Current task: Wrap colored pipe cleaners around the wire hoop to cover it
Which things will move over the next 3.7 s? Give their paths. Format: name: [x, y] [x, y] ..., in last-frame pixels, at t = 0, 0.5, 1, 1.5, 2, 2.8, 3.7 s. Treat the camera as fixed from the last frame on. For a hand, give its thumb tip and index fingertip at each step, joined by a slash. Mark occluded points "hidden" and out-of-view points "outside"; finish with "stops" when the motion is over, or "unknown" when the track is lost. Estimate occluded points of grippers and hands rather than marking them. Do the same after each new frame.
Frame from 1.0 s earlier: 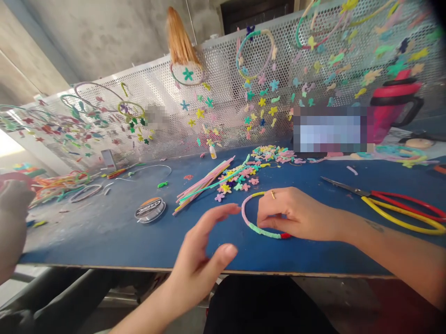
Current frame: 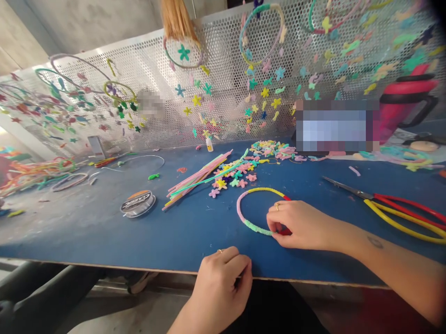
left hand: [245, 263]/[251, 272] [254, 235]/[257, 244] [256, 233]/[260, 242] [256, 232]/[259, 242] [243, 233]/[245, 240] [255, 192]/[256, 194] [261, 222]/[255, 209]
right hand: [279, 234]/[282, 237] [268, 226]/[283, 238] [266, 225]/[277, 236] [264, 222]/[270, 229] [264, 220]/[264, 227] [257, 220]/[258, 228] [259, 212]/[260, 221]

